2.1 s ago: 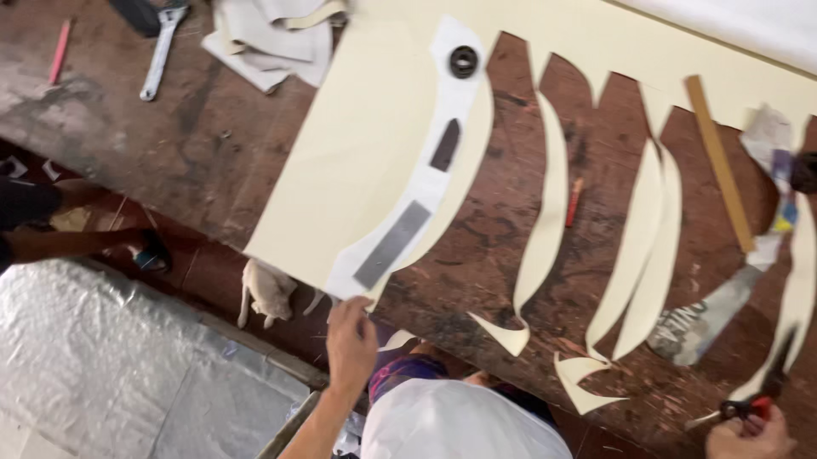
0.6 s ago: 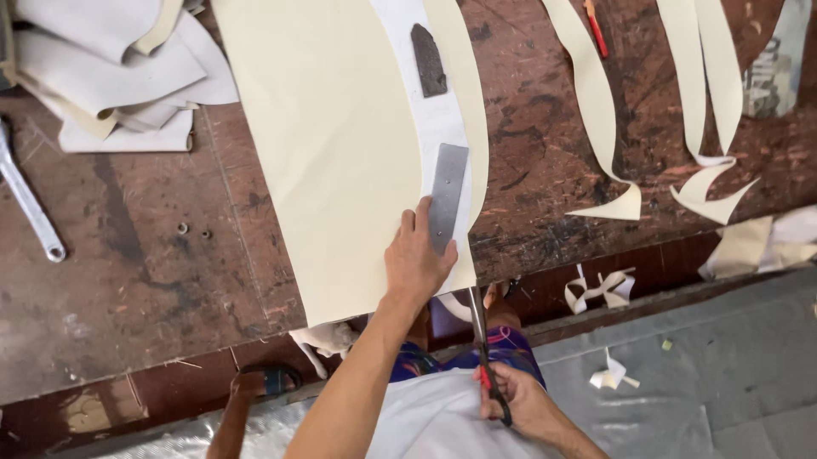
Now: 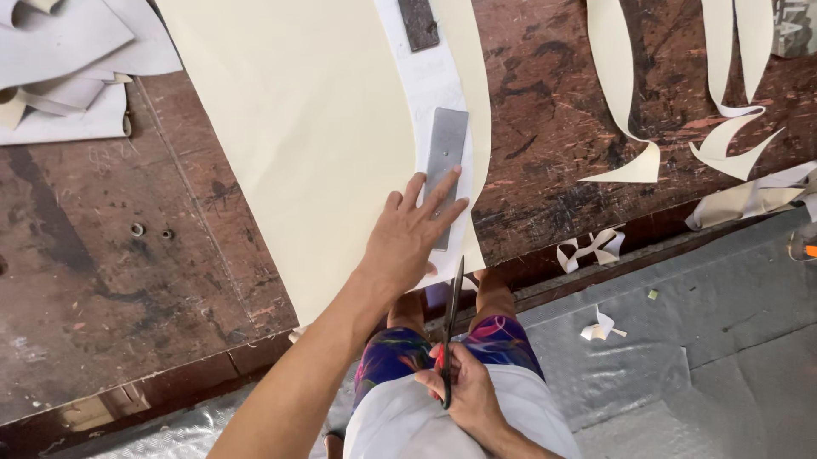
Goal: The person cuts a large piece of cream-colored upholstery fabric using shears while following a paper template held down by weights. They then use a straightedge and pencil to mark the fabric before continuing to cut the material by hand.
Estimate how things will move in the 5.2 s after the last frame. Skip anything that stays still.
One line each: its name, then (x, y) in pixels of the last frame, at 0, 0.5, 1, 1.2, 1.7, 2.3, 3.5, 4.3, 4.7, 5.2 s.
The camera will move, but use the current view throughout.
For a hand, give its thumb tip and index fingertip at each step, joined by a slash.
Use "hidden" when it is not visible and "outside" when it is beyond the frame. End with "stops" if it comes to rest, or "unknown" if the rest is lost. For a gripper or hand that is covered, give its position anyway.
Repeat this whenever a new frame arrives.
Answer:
black shears with red-trimmed handles: (448, 334) (448, 329) (442, 326) (443, 316) (447, 304) (454, 291) (455, 281) (457, 269) (473, 267) (475, 266)
left hand: (427, 276)/(464, 200) (424, 273)/(460, 195) (424, 273)/(459, 193) (421, 277)/(460, 195) (424, 274)/(461, 193) (425, 273)/(462, 190) (425, 273)/(461, 192) (421, 276)/(457, 191) (323, 250)/(262, 214) (310, 258)/(249, 226)
right hand: (419, 376)/(431, 359) (414, 368)/(429, 355) (407, 364)/(424, 359) (408, 354)/(422, 345) (413, 344)/(427, 336) (418, 330)/(431, 320) (423, 321)/(432, 311) (424, 311)/(436, 302) (444, 308)/(451, 300) (449, 307)/(454, 300)

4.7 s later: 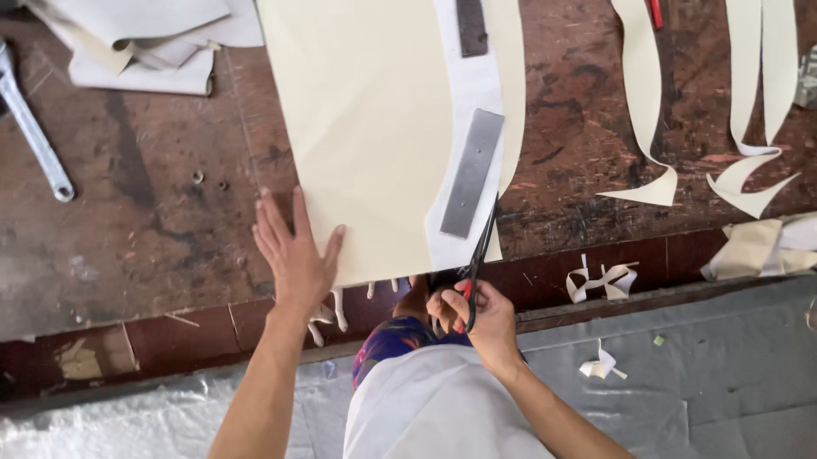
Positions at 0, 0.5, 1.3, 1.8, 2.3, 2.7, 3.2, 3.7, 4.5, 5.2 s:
black shears with red-trimmed handles: (479, 260) (481, 259) (481, 251) (481, 249) (478, 249) (477, 248) (479, 248) (476, 253) (484, 239) (488, 235)
left hand: (344, 228)/(295, 188) (330, 235)/(280, 198) (330, 232)/(277, 198) (331, 234)/(278, 200) (328, 233)/(275, 200) (326, 226)/(272, 189) (325, 229)/(273, 194) (326, 230)/(274, 192) (335, 228)/(282, 191) (335, 227)/(283, 190)
right hand: (448, 295)/(455, 291) (452, 294)/(458, 290) (453, 291)/(457, 288) (454, 290)/(459, 289) (452, 291)/(458, 288) (452, 289)/(457, 286) (454, 290)/(459, 289) (449, 292)/(453, 290) (454, 272)/(462, 278) (457, 265)/(464, 270)

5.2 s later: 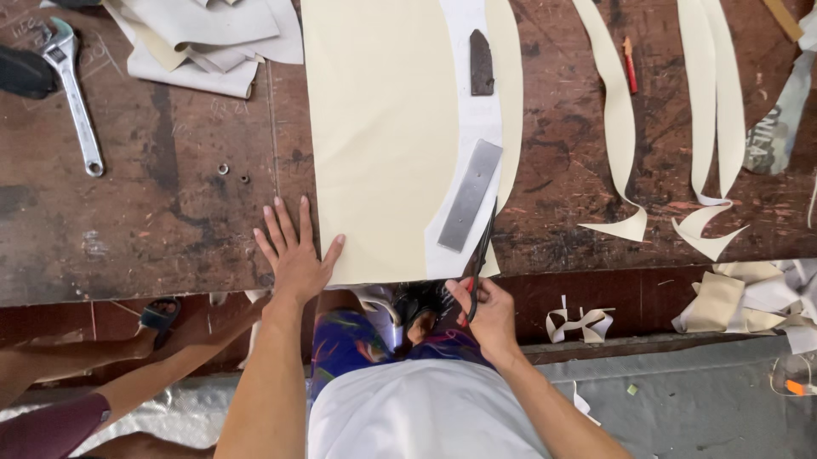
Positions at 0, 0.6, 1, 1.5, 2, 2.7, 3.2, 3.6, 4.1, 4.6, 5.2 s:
black shears with red-trimmed handles: (480, 260) (476, 260) (484, 261) (488, 254) (482, 254) (479, 250) (488, 238) (494, 229) (496, 210) (501, 196) (501, 175)
left hand: (343, 239)/(301, 200) (340, 242)/(298, 204) (344, 249)/(303, 209) (345, 247)/(303, 207) (409, 190)/(403, 162) (448, 223)/(479, 152) (445, 229)/(468, 159) (450, 227)/(468, 163) (460, 210)/(470, 165) (465, 126)/(489, 57) (456, 124)/(464, 78)
right hand: (450, 285)/(455, 291) (449, 288)/(454, 290) (452, 287)/(459, 294) (457, 283)/(464, 289) (448, 282)/(458, 287) (448, 277)/(458, 279) (459, 271)/(473, 269) (466, 262)/(480, 263) (470, 243)/(482, 243) (475, 225)/(488, 226) (481, 207)/(495, 209)

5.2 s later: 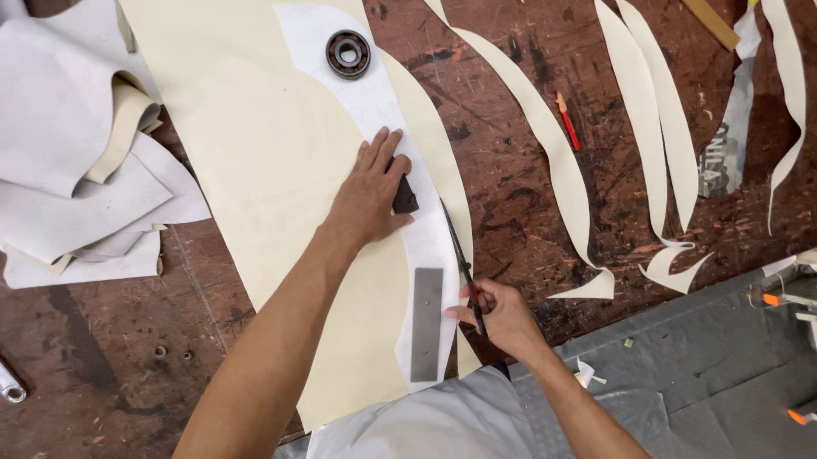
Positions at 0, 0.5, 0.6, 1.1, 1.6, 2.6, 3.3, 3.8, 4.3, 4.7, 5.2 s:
black shears with red-trimmed handles: (465, 266) (461, 251) (462, 251) (455, 237) (444, 217) (423, 180) (419, 177) (413, 163) (408, 148) (404, 132) (398, 118)
left hand: (405, 221)/(403, 172) (406, 222)/(403, 172) (406, 223)/(404, 175) (406, 224)/(403, 153) (404, 226)/(400, 151) (402, 218)/(390, 127) (364, 75)/(342, 31) (365, 73)/(336, 51) (357, 71)/(344, 46) (351, 69)/(344, 45) (347, 67)/(340, 43)
right hand: (450, 314)/(465, 305) (446, 299)/(460, 291) (449, 300)/(464, 291) (443, 287)/(455, 275) (434, 266)/(449, 259) (411, 227)/(426, 221) (406, 226)/(423, 221) (398, 211)/(412, 207) (393, 195)/(410, 193) (391, 181)/(407, 178) (390, 166)/(404, 165)

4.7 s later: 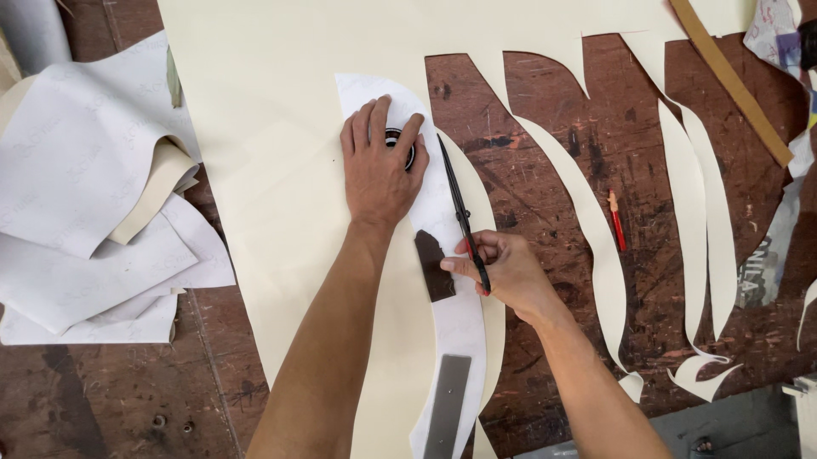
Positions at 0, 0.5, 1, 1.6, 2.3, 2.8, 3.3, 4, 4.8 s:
black shears with red-trimmed handles: (463, 214) (461, 200) (459, 199) (458, 195) (460, 191) (466, 174) (467, 152) (477, 122) (458, 89)
left hand: (419, 141)/(417, 117) (415, 139)/(413, 114) (415, 137)/(413, 114) (412, 140)/(409, 114) (413, 142)/(415, 111) (411, 134)/(398, 100) (413, 137)/(395, 101) (413, 131)/(389, 90) (413, 131)/(390, 90)
right hand: (445, 266)/(458, 260) (446, 251)/(458, 246) (446, 252)/(452, 244) (449, 249)/(454, 238) (455, 247)/(459, 234) (467, 230)/(471, 220) (479, 207)/(485, 196) (497, 174)/(506, 160) (489, 135)/(497, 113)

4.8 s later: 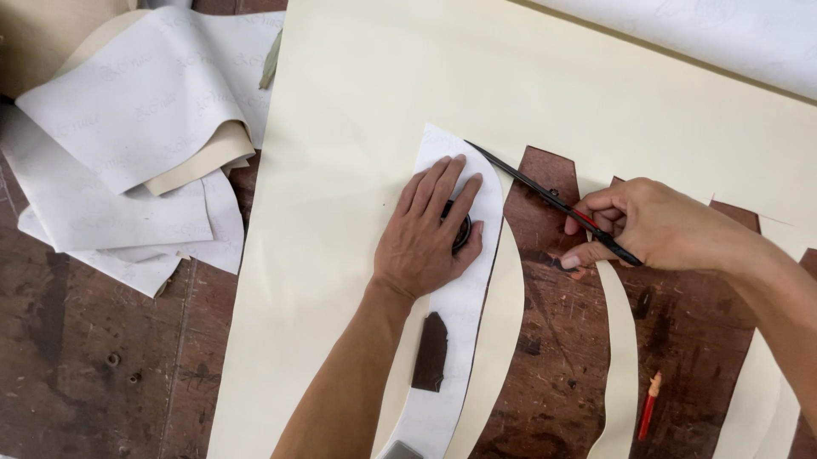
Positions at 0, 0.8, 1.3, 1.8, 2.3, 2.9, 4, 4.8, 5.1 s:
black shears with red-trimmed handles: (550, 198) (521, 165) (555, 214) (488, 404) outside outside outside outside outside
curved cream fabric offcut strip: (495, 347) (495, 347) (495, 347) outside hidden hidden hidden hidden hidden
left hand: (479, 222)/(475, 173) (477, 221)/(473, 174) (478, 228)/(478, 181) (459, 252)/(499, 182) (491, 210)/(499, 147) (462, 359)/(506, 326) (383, 431)/(415, 454) (371, 450)/(398, 452) outside
right hand: (558, 264)/(582, 238) (536, 230)/(556, 208) (554, 291)/(588, 266) outside outside outside outside outside outside

